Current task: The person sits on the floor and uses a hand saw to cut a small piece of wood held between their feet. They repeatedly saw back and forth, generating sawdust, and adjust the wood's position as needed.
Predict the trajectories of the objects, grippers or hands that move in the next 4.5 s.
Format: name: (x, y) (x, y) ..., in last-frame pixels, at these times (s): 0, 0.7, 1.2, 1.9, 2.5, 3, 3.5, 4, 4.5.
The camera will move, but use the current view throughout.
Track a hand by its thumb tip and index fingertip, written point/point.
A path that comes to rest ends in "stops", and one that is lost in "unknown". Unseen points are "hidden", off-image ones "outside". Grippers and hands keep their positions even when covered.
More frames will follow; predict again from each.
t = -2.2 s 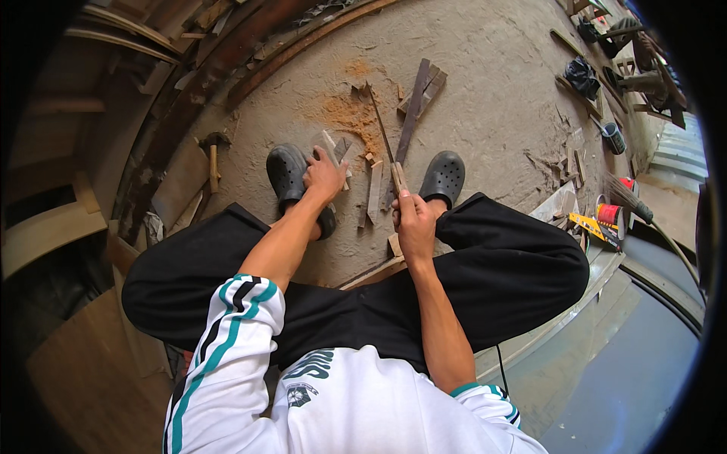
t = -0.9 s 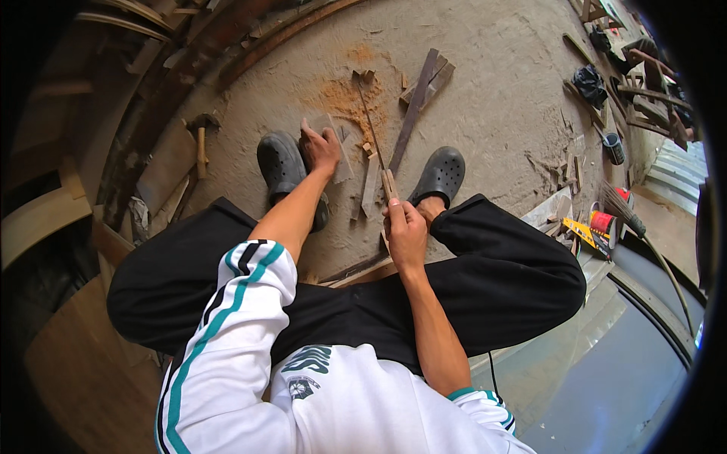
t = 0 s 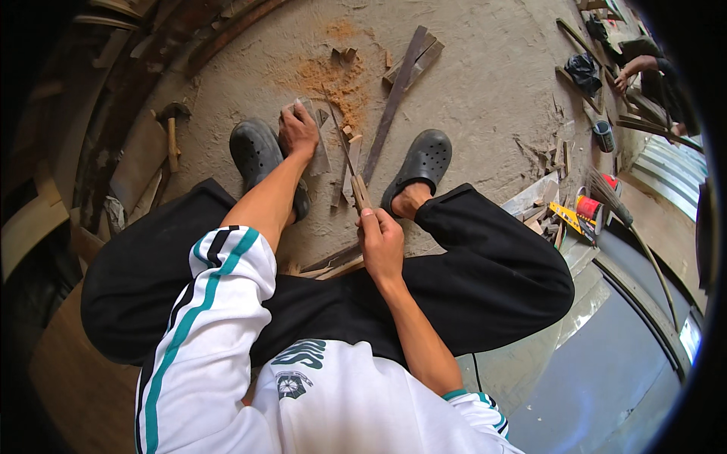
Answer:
hand saw with wooden handle: (351, 168) (330, 172) (333, 175) (330, 150) (333, 193) (334, 194) (330, 173) (333, 161) (335, 192)
small gray piece of wood: (314, 134) (300, 128) (302, 126) stops
right hand: (367, 209)/(360, 227) (348, 216)/(346, 230) (349, 221)/(346, 238) (342, 191)/(340, 211) (347, 242)/(344, 260) (346, 240)/(344, 261) (341, 210)/(340, 232) (350, 201)/(348, 222) (349, 235)/(345, 243)

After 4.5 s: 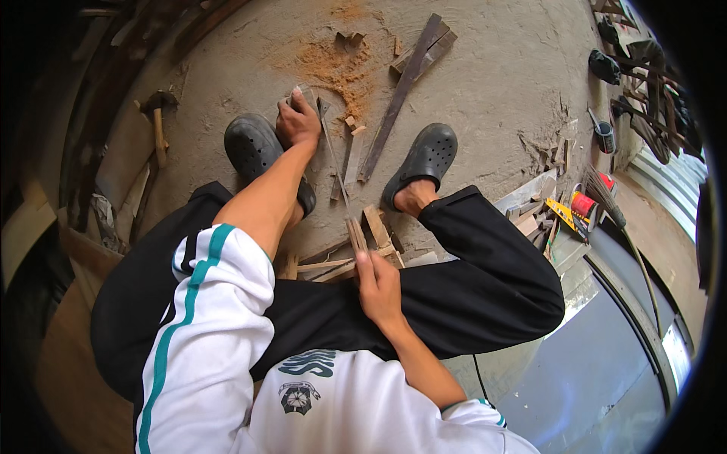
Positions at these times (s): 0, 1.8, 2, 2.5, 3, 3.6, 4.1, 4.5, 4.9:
hand saw with wooden handle: (344, 195) (353, 200) (336, 161) (348, 189) (345, 172) (342, 155) (353, 191) (350, 188) (352, 195)
right hand: (359, 242)/(353, 247) (371, 245)/(368, 270) (357, 198)/(357, 225) (370, 247)/(367, 266) (368, 229)/(366, 251) (363, 207)/(361, 229) (375, 243)/(372, 265) (371, 250)/(368, 271) (375, 256)/(375, 284)

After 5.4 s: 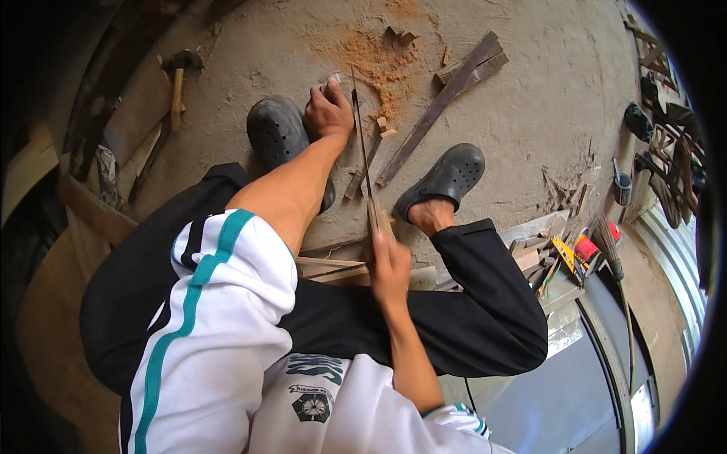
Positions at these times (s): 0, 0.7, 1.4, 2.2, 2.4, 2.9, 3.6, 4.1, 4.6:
hand saw with wooden handle: (367, 173) (371, 207) (367, 159) (366, 155) (372, 199) (367, 150) (375, 200) (366, 148) (365, 141)
right hand: (381, 234)/(375, 256) (381, 276)/(371, 294) (380, 222)/(371, 241) (374, 210)/(367, 230) (384, 261)/(375, 275) (374, 188)/(369, 206) (388, 264)/(383, 286) (379, 196)/(374, 219) (378, 200)/(372, 222)

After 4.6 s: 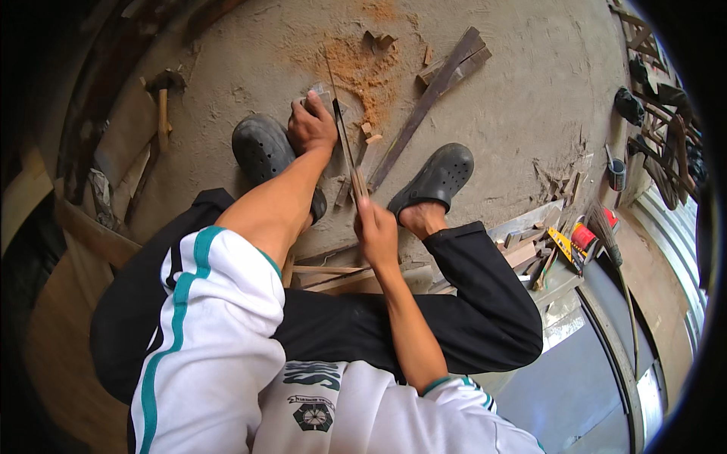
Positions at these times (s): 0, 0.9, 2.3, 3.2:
hand saw with wooden handle: (349, 150) (357, 190) (348, 155) (351, 130)
right hand: (366, 209)/(362, 230) (374, 257)/(367, 271) (363, 209)/(361, 229) (361, 171)/(361, 203)

